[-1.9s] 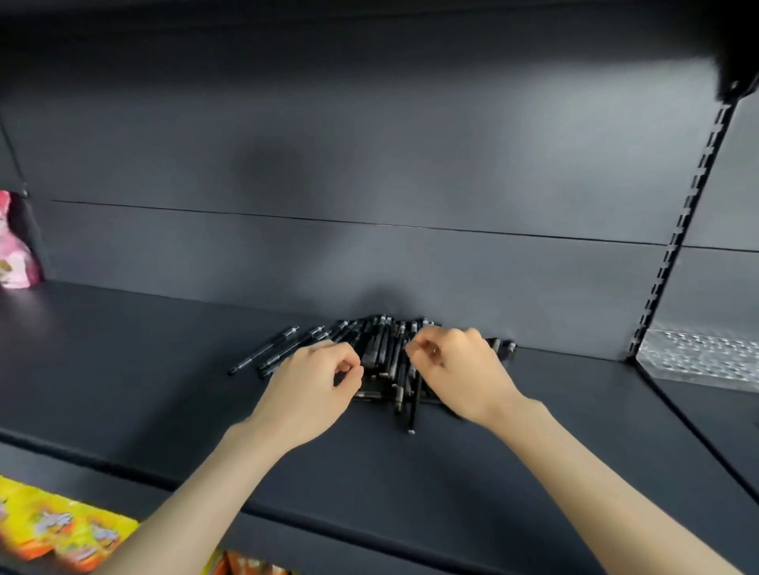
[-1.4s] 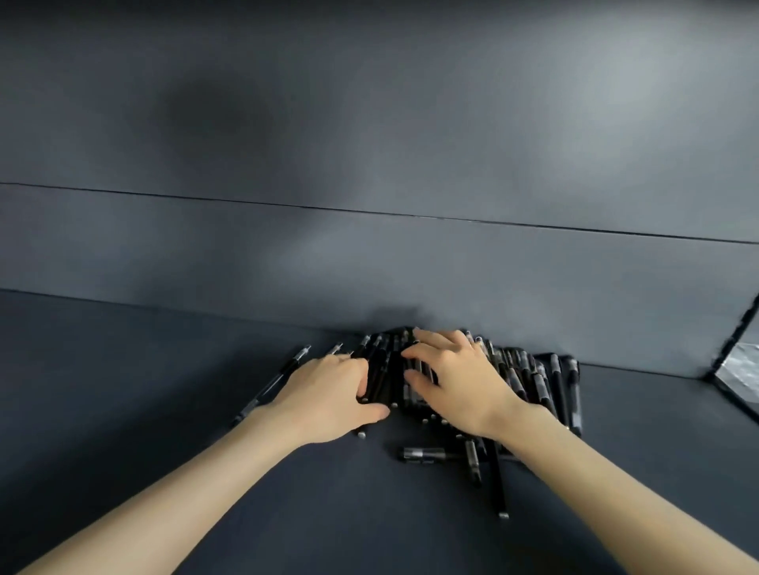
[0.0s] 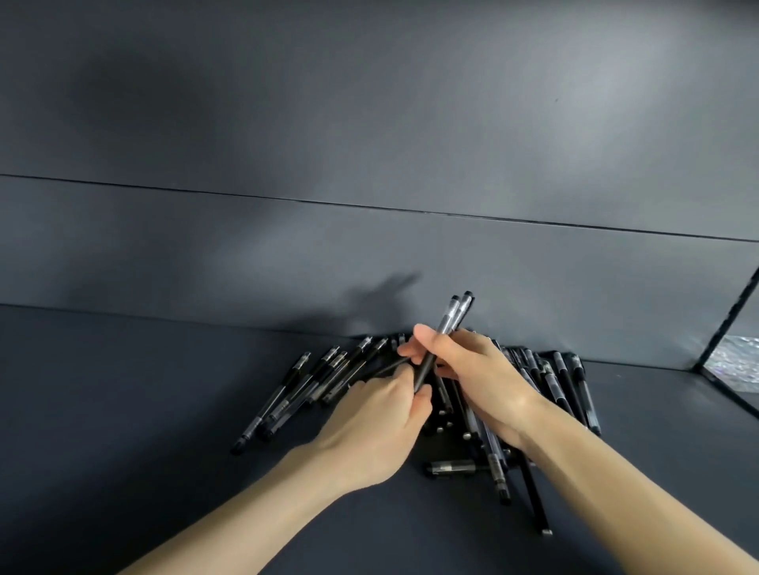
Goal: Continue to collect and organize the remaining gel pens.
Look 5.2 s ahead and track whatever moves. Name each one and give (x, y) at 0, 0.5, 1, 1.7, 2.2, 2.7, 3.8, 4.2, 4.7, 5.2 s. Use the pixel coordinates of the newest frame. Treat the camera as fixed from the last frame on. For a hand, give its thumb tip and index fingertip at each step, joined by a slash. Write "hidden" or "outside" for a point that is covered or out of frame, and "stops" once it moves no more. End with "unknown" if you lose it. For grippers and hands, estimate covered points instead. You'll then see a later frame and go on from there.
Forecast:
bunch of black gel pens: (441, 341) (472, 343) (486, 341) (493, 352) (475, 368) (503, 344) (524, 339) (511, 348) (505, 345) (452, 350)
left hand: (432, 376)/(418, 397) (379, 365)/(366, 361) (417, 375)/(411, 390) (431, 420)/(426, 368) (419, 356)/(413, 340) (445, 388)/(410, 385) (449, 388)/(408, 379) (427, 387)/(398, 396) (442, 342)/(431, 368) (445, 382)/(413, 419)
right hand: (417, 326)/(402, 349) (459, 313)/(447, 319) (466, 306)/(466, 330) (460, 308)/(464, 339) (444, 324)/(416, 349) (478, 308)/(466, 322) (491, 305)/(504, 329) (472, 316)/(463, 332) (462, 309)/(466, 331) (403, 328)/(403, 349)

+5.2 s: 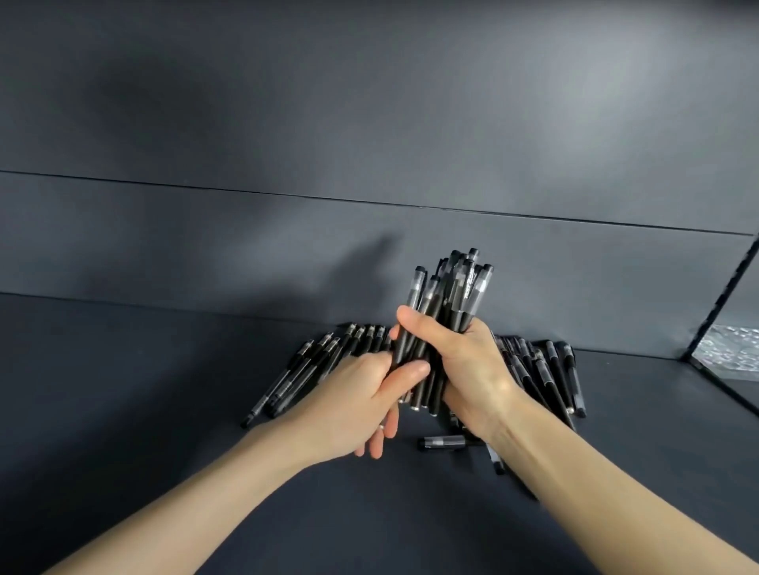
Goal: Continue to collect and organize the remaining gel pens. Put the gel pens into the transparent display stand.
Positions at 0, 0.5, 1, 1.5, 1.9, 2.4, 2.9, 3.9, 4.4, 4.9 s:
bunch of black gel pens: (441, 332) (353, 387) (450, 394) outside outside outside outside hidden hidden hidden
left hand: (435, 360)/(406, 396) (414, 344)/(413, 288) (475, 296)/(479, 293) outside outside outside outside outside outside (508, 406)/(510, 424)
right hand: (397, 312)/(397, 331) (310, 399)/(309, 380) (397, 418)/(406, 415) outside outside outside outside outside outside (584, 373)/(578, 391)

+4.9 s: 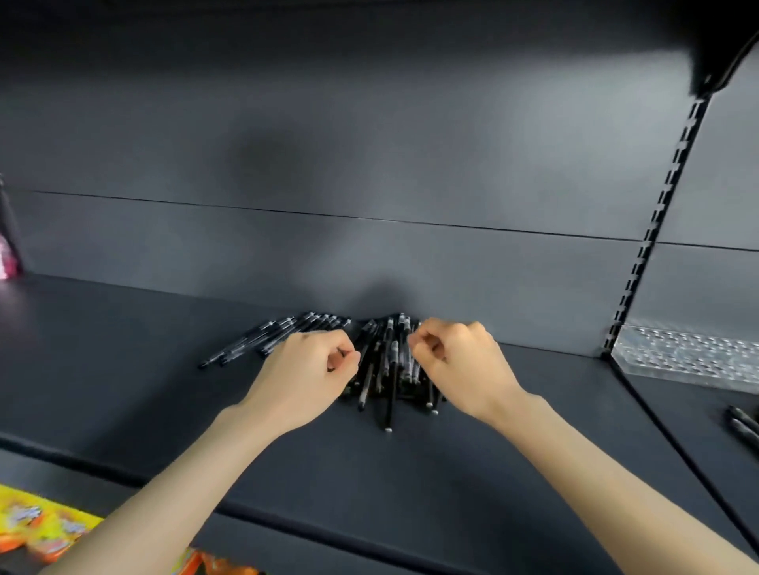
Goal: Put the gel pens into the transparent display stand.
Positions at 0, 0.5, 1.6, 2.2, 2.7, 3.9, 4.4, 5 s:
bunch of black gel pens: hidden hidden (399, 317) (413, 320) (402, 330) (403, 325) (386, 332) (388, 332)
left hand: (353, 350)/(355, 364) (345, 343)/(334, 341) (331, 332)/(317, 343) (369, 373)/(389, 346) (330, 342)/(347, 328) (349, 346)/(345, 339) (344, 335)/(332, 345) (337, 344)/(327, 347)
right hand: (413, 331)/(416, 347) (364, 337)/(369, 322) (390, 296)/(380, 296) (404, 291)/(394, 305) (385, 301)/(370, 312) (396, 296)/(389, 312) (360, 304)/(363, 319) (368, 305)/(363, 316)

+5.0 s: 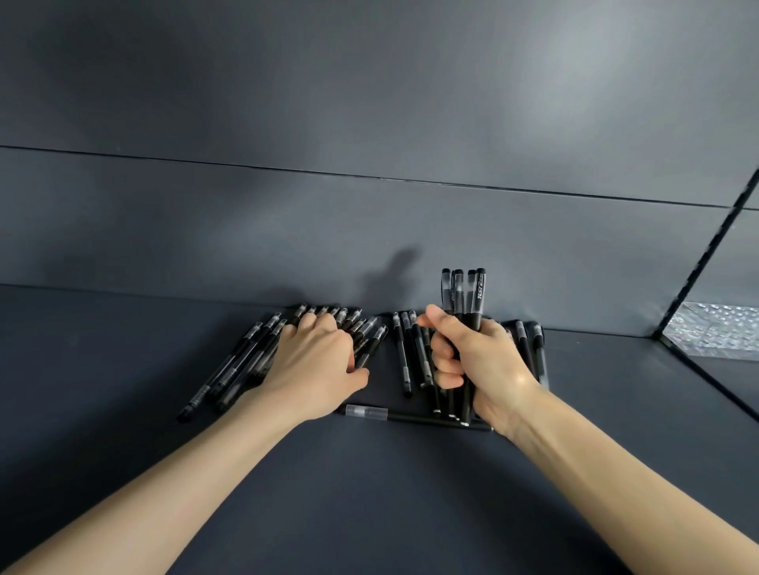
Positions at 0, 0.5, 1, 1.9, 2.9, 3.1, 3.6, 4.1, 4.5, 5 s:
bunch of black gel pens: (460, 344) (459, 348) (458, 346) (451, 351) (456, 361) (443, 361) (435, 352) (539, 344) (550, 354) (573, 331)
left hand: (374, 358)/(356, 361) (369, 354)/(353, 358) (350, 345)/(330, 350) (358, 357)/(336, 370) (401, 347)/(385, 309) (397, 309)/(400, 270) (434, 282)/(442, 246) (459, 375)/(433, 361) (441, 375)/(414, 396) (509, 365)/(495, 385)
right hand: (426, 307)/(420, 321) (422, 312)/(410, 333) (419, 311)/(410, 331) (410, 320)/(404, 338) (411, 335)/(394, 354) (395, 346)/(399, 374) (388, 351)/(398, 371) (489, 319)/(507, 341) (502, 329)/(510, 352) (532, 299)/(539, 330)

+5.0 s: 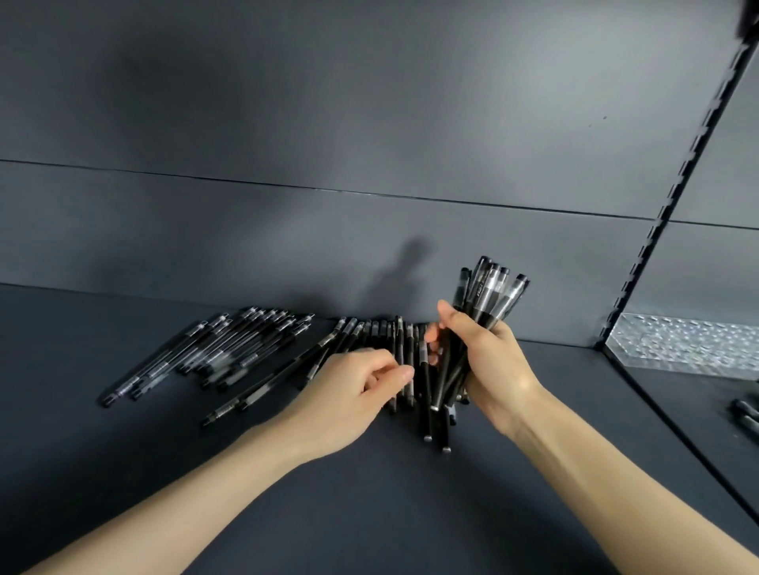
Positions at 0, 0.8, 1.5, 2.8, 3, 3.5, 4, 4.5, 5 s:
bunch of black gel pens: (467, 334) (464, 345) (452, 350) (378, 381) (390, 369) (395, 339) (396, 337) (396, 365) (465, 357)
left hand: (409, 365)/(400, 385) (365, 360)/(351, 350) (367, 352)/(339, 367) (413, 315)/(424, 275) (373, 293)/(388, 269) (334, 350)/(315, 350) (340, 319)/(326, 338) (425, 312)/(415, 271) (441, 284)/(449, 277)
right hand: (434, 304)/(435, 332) (426, 320)/(423, 338) (417, 323)/(416, 342) (339, 379)/(339, 388) (347, 361)/(354, 384) (360, 322)/(362, 346) (357, 316)/(353, 325) (358, 373)/(359, 380) (420, 350)/(437, 383)

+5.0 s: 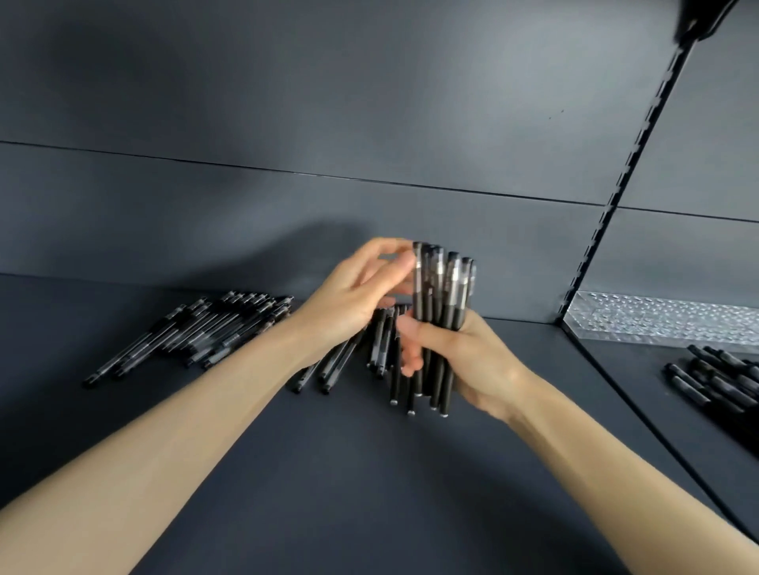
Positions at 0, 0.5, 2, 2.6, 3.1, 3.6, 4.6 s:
bunch of black gel pens: (438, 327) (480, 316) (467, 326) (489, 315) (486, 321) (478, 324) (475, 298)
small handful of black gel pens: hidden hidden hidden hidden (394, 339) (393, 324) (410, 314)
left hand: (416, 260)/(423, 255) (397, 351)/(387, 322) (372, 335)/(348, 341) (431, 339)/(411, 342) (405, 345)/(371, 323) (392, 337)/(380, 329) (420, 327)/(434, 334)
right hand: (397, 322)/(412, 350) (439, 303)/(455, 322) (426, 312)/(439, 333) (446, 304)/(455, 312) (447, 312)/(450, 319) (441, 316)/(445, 329) (429, 285)/(426, 302)

